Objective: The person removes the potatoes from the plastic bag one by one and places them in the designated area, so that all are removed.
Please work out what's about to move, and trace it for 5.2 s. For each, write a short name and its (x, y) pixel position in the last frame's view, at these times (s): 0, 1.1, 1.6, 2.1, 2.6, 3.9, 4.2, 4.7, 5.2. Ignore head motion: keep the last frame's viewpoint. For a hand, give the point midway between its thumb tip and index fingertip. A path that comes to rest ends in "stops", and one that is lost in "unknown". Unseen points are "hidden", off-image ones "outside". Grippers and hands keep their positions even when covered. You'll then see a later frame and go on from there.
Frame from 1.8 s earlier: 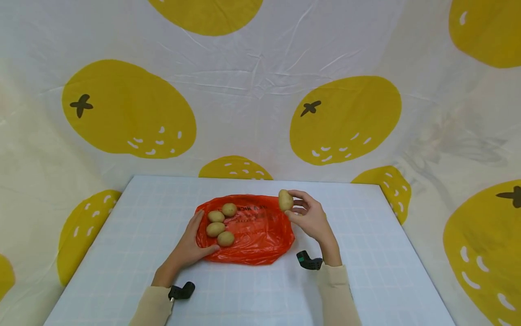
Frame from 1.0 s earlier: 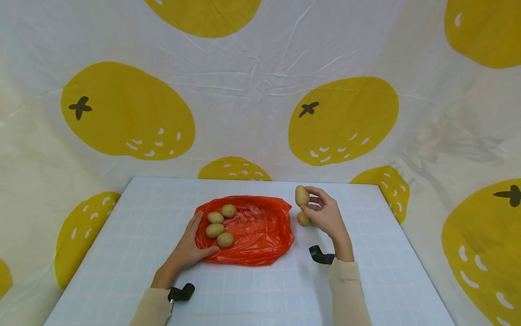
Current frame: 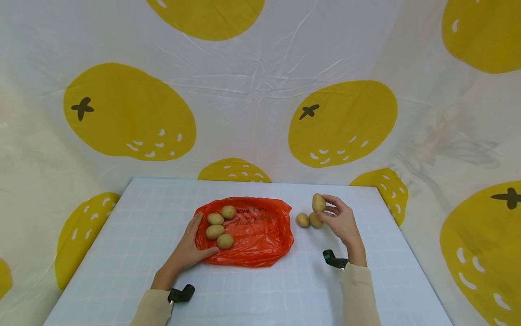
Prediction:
yellow potato: (318, 203) (333, 213) (333, 220) stops
right hand: (320, 206) (334, 215) (334, 222) (333, 223) (331, 223) (331, 223) (330, 223) (332, 220) (327, 210)

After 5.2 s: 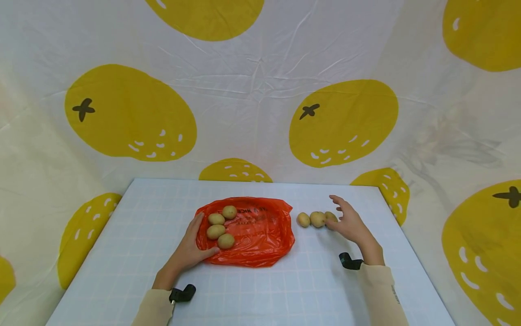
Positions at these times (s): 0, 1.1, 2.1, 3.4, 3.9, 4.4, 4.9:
yellow potato: (225, 241) (225, 241) (225, 241) (225, 242) (227, 240) (232, 235) (239, 231)
right hand: (328, 209) (257, 213) (227, 237) (223, 244) (226, 242) (231, 237) (238, 234)

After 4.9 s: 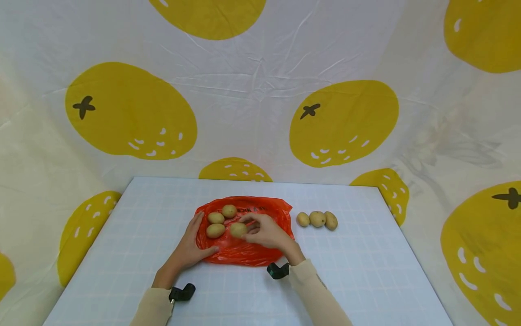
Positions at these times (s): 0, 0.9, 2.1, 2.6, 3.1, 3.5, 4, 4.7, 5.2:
yellow potato: (239, 230) (254, 225) (293, 227) (302, 227) (304, 231) stops
right hand: (238, 233) (255, 228) (296, 232) (304, 233) (306, 236) (307, 237) (306, 236) (309, 230) (296, 210)

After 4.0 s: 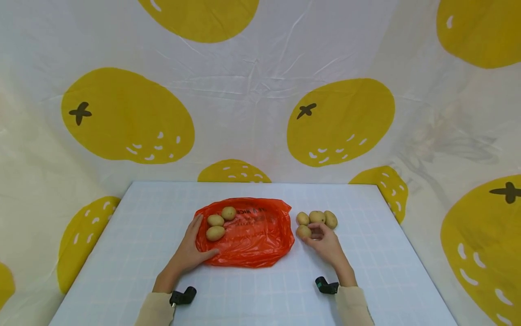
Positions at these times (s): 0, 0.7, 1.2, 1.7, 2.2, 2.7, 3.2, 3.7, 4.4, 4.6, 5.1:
right hand: (306, 236) (308, 230) (295, 211) (263, 207) (238, 215) (224, 226) (220, 232) (219, 239) (214, 239) stops

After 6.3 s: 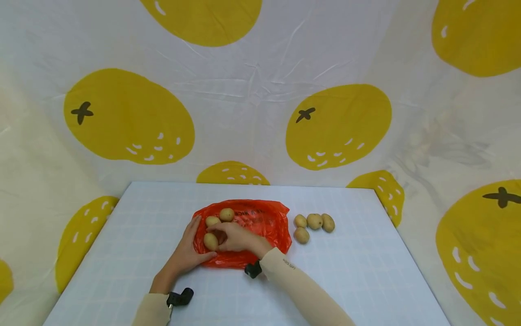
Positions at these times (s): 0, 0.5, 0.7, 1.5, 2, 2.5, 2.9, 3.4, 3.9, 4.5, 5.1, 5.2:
yellow potato: (211, 241) (212, 240) (214, 240) (229, 231) (243, 226) (265, 218) (284, 215) (301, 224) (307, 228) (312, 232) (317, 235) (318, 236)
right hand: (208, 243) (208, 244) (210, 243) (227, 236) (241, 230) (265, 222) (284, 219) (300, 227) (307, 231) (312, 235) (318, 238) (318, 239)

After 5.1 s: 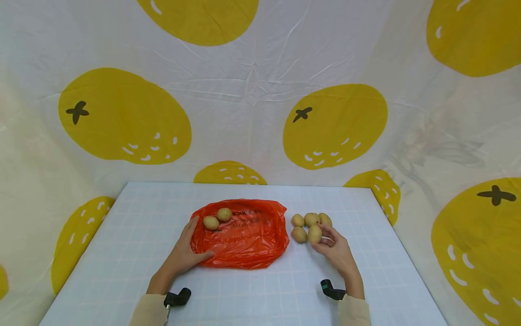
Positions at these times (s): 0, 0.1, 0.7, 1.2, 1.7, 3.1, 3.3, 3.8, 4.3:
right hand: (315, 237) (315, 238) (314, 240) (314, 240) (315, 240) (311, 222) (305, 219) (281, 214) (262, 213)

